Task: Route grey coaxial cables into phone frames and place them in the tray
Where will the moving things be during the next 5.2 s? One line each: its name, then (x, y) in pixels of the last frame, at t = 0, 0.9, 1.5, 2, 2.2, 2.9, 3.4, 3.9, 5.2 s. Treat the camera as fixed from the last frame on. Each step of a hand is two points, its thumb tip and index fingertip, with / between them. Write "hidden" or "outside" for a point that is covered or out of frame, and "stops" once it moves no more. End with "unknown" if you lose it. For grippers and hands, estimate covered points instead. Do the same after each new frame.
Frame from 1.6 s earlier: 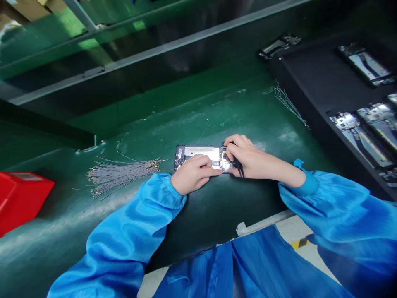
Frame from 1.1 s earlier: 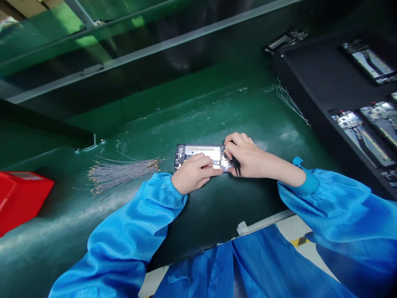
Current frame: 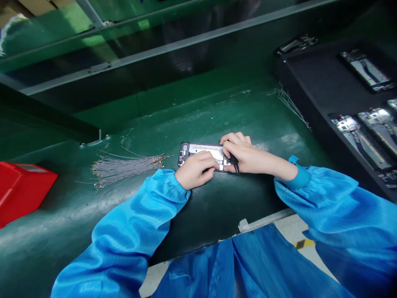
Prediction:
black phone frame: (207, 158) (203, 157) (208, 156) (225, 59) stops
black phone frame: (367, 70) (367, 70) (367, 70) outside (378, 60) (341, 72) (245, 147) (235, 150) (237, 152)
black tweezers: (234, 161) (225, 164) (229, 162) hidden hidden hidden (240, 180) (218, 156) (229, 146)
left hand: (212, 169)/(219, 172) (212, 169)/(216, 172) (209, 163)/(212, 164) (181, 159)/(183, 154) (162, 159)/(164, 160) (190, 155)/(191, 158) (196, 159)/(199, 159) (199, 163)/(199, 166) (206, 160)/(205, 163)
right hand: (223, 166)/(229, 158) (225, 165)/(220, 156) (217, 168)/(221, 153) (340, 67)/(349, 61) (364, 82)/(373, 75) (322, 92)/(333, 90) (236, 162)/(239, 165) (210, 150)/(215, 145) (215, 154)/(214, 154)

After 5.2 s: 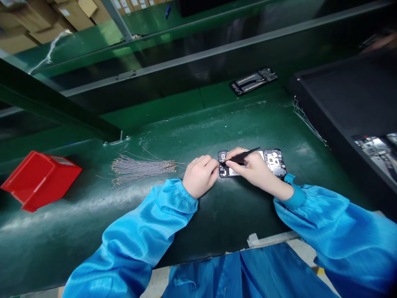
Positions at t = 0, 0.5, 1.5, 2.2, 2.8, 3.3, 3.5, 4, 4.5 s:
black phone frame: (252, 163) (250, 164) (224, 167) stops
black tweezers: (242, 156) (241, 159) (285, 165) (278, 176) (277, 184) (278, 175) (277, 184) (257, 169) (254, 169)
left hand: (217, 167)/(216, 169) (217, 168)/(216, 170) (232, 186)/(230, 185) (239, 182)/(236, 185) (240, 182)/(235, 184) (240, 181)/(235, 185) (241, 182)/(236, 185) (241, 176)/(239, 178) (240, 183)/(244, 183)
right hand: (227, 162)/(226, 162) (228, 165)/(225, 164) (264, 169)/(261, 170) (259, 181)/(255, 180) (258, 184)/(254, 184) (258, 181)/(255, 180) (258, 184)/(254, 184) (250, 175)/(244, 167) (248, 176)/(243, 169)

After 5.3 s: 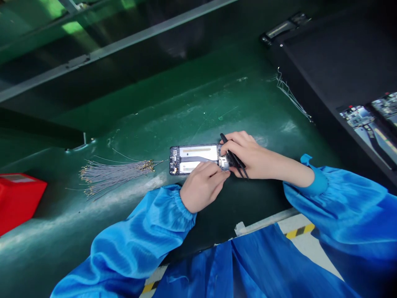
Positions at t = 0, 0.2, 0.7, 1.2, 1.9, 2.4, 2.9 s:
black phone frame: (201, 160) (201, 161) (199, 164) (199, 165) (198, 166) (194, 168) (192, 168)
black tweezers: (234, 156) (232, 156) (233, 155) (231, 155) (228, 154) (223, 154) (223, 156)
left hand: (225, 178)/(230, 175) (223, 177)/(229, 174) (212, 173)/(221, 173) (212, 174)/(220, 174) (211, 172)/(217, 173) (211, 174)/(217, 176) (209, 171)/(213, 174)
right hand: (234, 164)/(225, 157) (234, 165)/(223, 156) (228, 167)/(223, 154) (229, 167)/(222, 154) (222, 169)/(220, 152) (220, 167)/(218, 153) (216, 168)/(216, 155)

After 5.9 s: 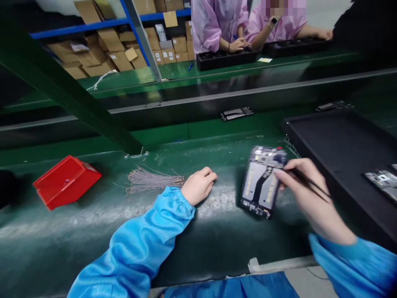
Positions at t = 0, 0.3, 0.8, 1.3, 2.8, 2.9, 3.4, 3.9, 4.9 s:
black phone frame: (263, 182) (247, 176) (246, 177) (248, 180) hidden hidden hidden (216, 181) (220, 180)
black tweezers: (305, 182) (283, 188) (238, 183) (242, 180) hidden hidden hidden (263, 188) (263, 190)
left hand: (212, 181)/(216, 181) (213, 181)/(215, 183) (218, 188)/(219, 191) (219, 183)/(218, 186) unknown
right hand: (275, 173)/(282, 170) (265, 184)/(270, 183) (232, 197)/(227, 180) (231, 177)/(224, 176) unknown

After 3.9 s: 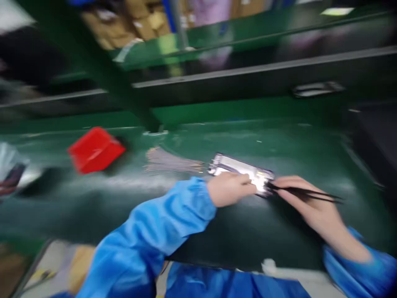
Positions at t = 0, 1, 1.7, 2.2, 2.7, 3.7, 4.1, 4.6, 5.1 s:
black tweezers: (304, 193) (301, 195) (302, 207) (294, 191) (277, 188) (272, 184) (273, 183) (269, 182) (266, 177)
left hand: (229, 181)/(230, 175) (258, 195)/(256, 197) (257, 195)/(255, 198) (257, 190)/(257, 191) (254, 193)/(263, 196) (246, 188)/(252, 191) (243, 186)/(253, 192) (245, 187)/(251, 193) (240, 184)/(250, 192)
right hand: (281, 191)/(275, 188) (279, 196)/(276, 194) (279, 203)/(274, 199) (280, 191)/(271, 183) (270, 193)/(264, 183) (269, 194)/(262, 179) (266, 193)/(262, 179) (264, 192)/(260, 177) (254, 189)/(257, 174)

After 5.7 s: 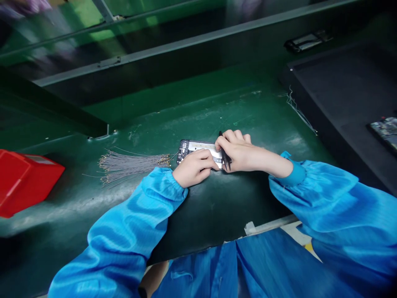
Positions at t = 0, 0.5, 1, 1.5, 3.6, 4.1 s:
black phone frame: (205, 156) (206, 155) (205, 156) (206, 156) (256, 66) (256, 66)
black phone frame: (386, 132) (386, 132) (386, 132) (386, 132) (229, 163) (260, 162)
black tweezers: (225, 152) (226, 153) (225, 153) (231, 152) hidden (252, 164)
left hand: (210, 167)/(219, 171) (210, 163)/(215, 166) (209, 164)/(214, 168) (209, 166)/(212, 167) (181, 152)/(184, 150) (221, 172)/(222, 173)
right hand: (223, 165)/(220, 152) (217, 166)/(218, 153) (218, 165)/(219, 154) (221, 163)/(221, 153) (217, 134)/(234, 125) (244, 164)/(240, 159)

